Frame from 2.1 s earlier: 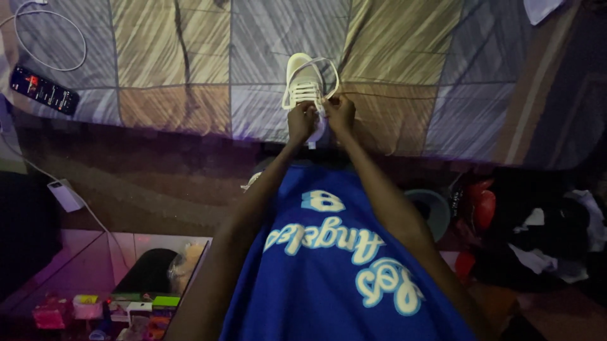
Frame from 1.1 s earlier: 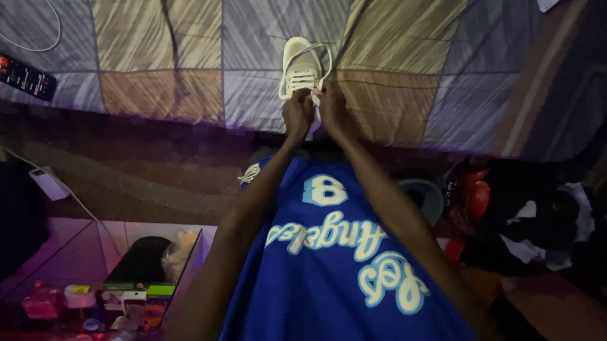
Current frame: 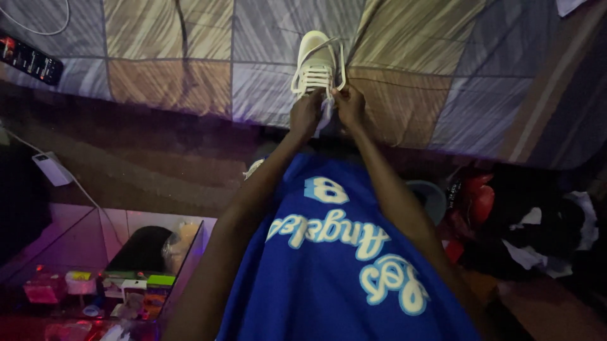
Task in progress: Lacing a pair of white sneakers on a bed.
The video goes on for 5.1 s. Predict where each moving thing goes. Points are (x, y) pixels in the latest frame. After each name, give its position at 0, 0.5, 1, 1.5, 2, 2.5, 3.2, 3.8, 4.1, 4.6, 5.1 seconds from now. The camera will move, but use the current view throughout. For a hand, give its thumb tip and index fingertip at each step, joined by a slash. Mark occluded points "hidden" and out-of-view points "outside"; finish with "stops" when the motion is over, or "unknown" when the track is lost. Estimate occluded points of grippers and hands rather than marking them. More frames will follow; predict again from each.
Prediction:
left hand: (320, 103)/(323, 88) (322, 97)/(318, 88) (324, 97)/(321, 94) (323, 95)/(320, 93) (322, 97)/(318, 93) (320, 96)/(317, 92) (322, 97)/(318, 93) (320, 95)/(319, 93) (317, 96)/(317, 95) (318, 98)/(316, 96) (289, 99)/(289, 96)
right hand: (332, 89)/(335, 94) (326, 91)/(332, 92) (332, 91)/(335, 100) (327, 93)/(332, 98) (329, 97)/(332, 90) (327, 95)/(327, 92) (329, 96)/(331, 93) (326, 94)/(327, 93) (324, 102)/(331, 102) stops

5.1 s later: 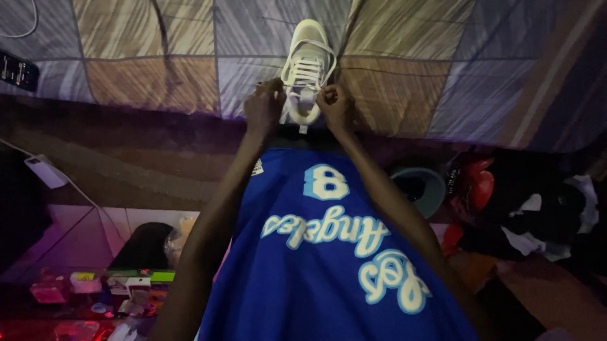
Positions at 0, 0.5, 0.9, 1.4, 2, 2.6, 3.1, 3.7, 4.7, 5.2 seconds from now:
white shoelace: (305, 74) (286, 88) (298, 80) (300, 82) (301, 86) (302, 89) (300, 87) (298, 86) (299, 76) (296, 89)
left hand: (280, 91)/(280, 88) (163, 104)/(163, 101) (184, 68)/(199, 62) (245, 88)/(248, 93) (229, 93)/(231, 97) (260, 123)/(246, 126) (228, 107)/(216, 111) (240, 122)/(232, 121) (254, 94)/(243, 95) (272, 138)/(270, 130)
right hand: (318, 93)/(325, 93) (318, 94)/(326, 94) (318, 85)/(322, 79) (332, 80)/(324, 73) (326, 79)/(333, 77) (321, 95)/(323, 98) (320, 96)/(326, 102) (315, 81)/(318, 74) (305, 113)/(312, 109) (294, 131)/(290, 116)

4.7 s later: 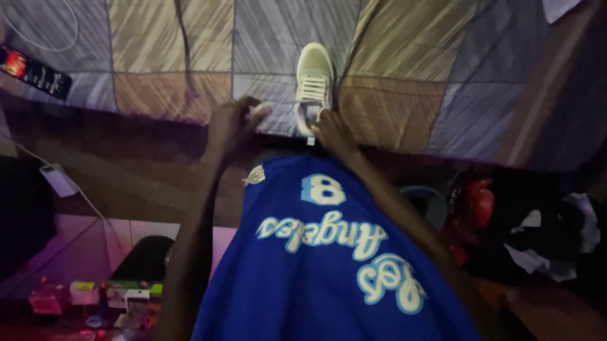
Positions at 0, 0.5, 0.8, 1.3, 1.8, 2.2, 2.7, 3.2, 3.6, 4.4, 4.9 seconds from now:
white sneaker: (314, 88) (314, 88) (314, 88) (314, 88) (316, 93) (318, 93) (315, 95) (317, 99) (318, 104) (412, 90) (456, 43)
white shoelace: (307, 95) (305, 104) (312, 100) (312, 100) (315, 98) (315, 96) (313, 96) (289, 108) (302, 109) (397, 51) (416, 54)
left hand: (266, 108)/(255, 109) (280, 148)/(279, 142) (304, 142)/(305, 137) (306, 118)/(297, 117) (302, 107)/(299, 106) (301, 106)/(299, 106) (294, 107)/(293, 105) (161, 99)/(159, 102) (261, 104)/(252, 84) (364, 79)/(353, 96) (421, 122)/(420, 92)
right hand: (312, 129)/(319, 126) (301, 142)/(298, 129) (318, 140)/(313, 122) (302, 117)/(300, 117) (313, 111)/(313, 113) (307, 109)/(309, 109) (305, 112)/(310, 102) (333, 126)/(347, 109) (324, 123)/(335, 121) (449, 71)/(381, 57) (456, 32)/outside

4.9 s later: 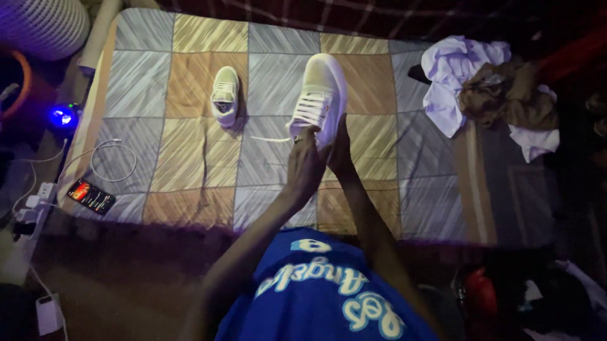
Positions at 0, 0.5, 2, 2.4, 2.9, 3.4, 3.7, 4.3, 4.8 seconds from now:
white sneaker: (319, 104) (331, 103) (325, 130) (336, 130) (336, 141) (337, 128) (336, 126) (329, 131) (336, 131)
white shoelace: (307, 113) (322, 106) (309, 142) (319, 144) (322, 153) (323, 133) (323, 129) (316, 136) (320, 140)
left hand: (327, 147)/(317, 130) (330, 152)/(319, 128) (301, 162)/(296, 158) (302, 156)/(313, 163) (305, 164)/(314, 178) (314, 168)/(312, 159) (317, 169)/(315, 166) (306, 165)/(299, 168) (307, 160)/(310, 166)
right hand: (344, 121)/(328, 108) (356, 118)/(333, 104) (363, 132)/(342, 117) (374, 137)/(360, 122) (372, 141)/(367, 130) (369, 139)/(379, 127) (356, 134)/(374, 124) (367, 129)/(351, 113) (367, 136)/(355, 122)

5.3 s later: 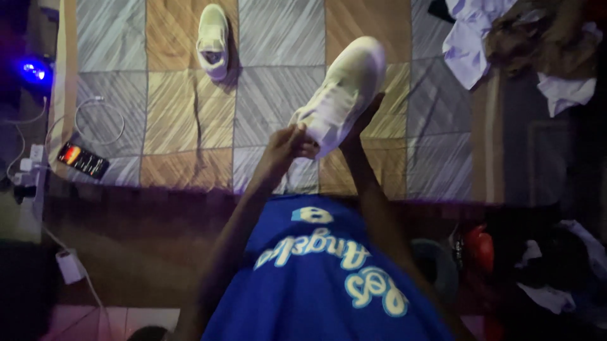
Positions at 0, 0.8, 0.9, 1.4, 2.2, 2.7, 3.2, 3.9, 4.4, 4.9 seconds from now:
white sneaker: (340, 98) (346, 107) (346, 112) (343, 111) (336, 107) (329, 102) (330, 110) (328, 115) (323, 114) (329, 116)
white shoelace: (328, 108) (344, 105) (345, 109) (345, 106) (337, 103) (330, 98) (333, 106) (330, 109) (323, 112) (333, 109)
left hand: (301, 127)/(309, 139) (307, 130)/(310, 109) (308, 137)/(310, 122) (322, 145)/(325, 141) (311, 137)/(302, 117) (324, 133)/(330, 126) (312, 146)/(297, 113) (309, 153)/(327, 140) (319, 161)/(323, 146) (311, 159)/(320, 149)
right hand: (376, 110)/(365, 95) (388, 128)/(370, 110) (384, 116)/(366, 99) (370, 106)/(352, 91) (366, 99)/(337, 89) (362, 96)/(332, 85) (367, 88)/(329, 87) (358, 100)/(332, 93) (359, 102)/(328, 95) (361, 103)/(331, 98)

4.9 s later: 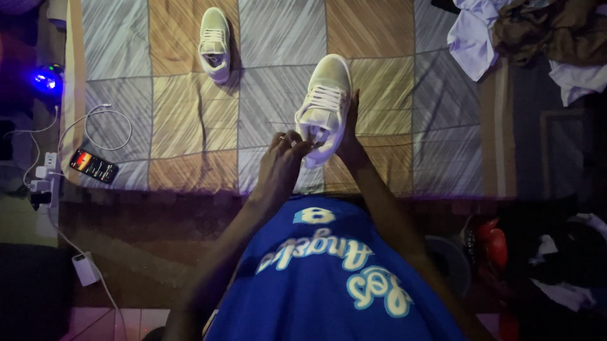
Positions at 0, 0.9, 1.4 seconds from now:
white sneaker: (323, 108) (323, 116) (316, 126)
white shoelace: (323, 100) (318, 110) (316, 116)
left hand: (304, 152)/(312, 141) (302, 133)/(289, 118) (309, 150)/(307, 119)
right hand: (357, 93)/(326, 90) (368, 114)/(334, 110) (360, 110)/(327, 106)

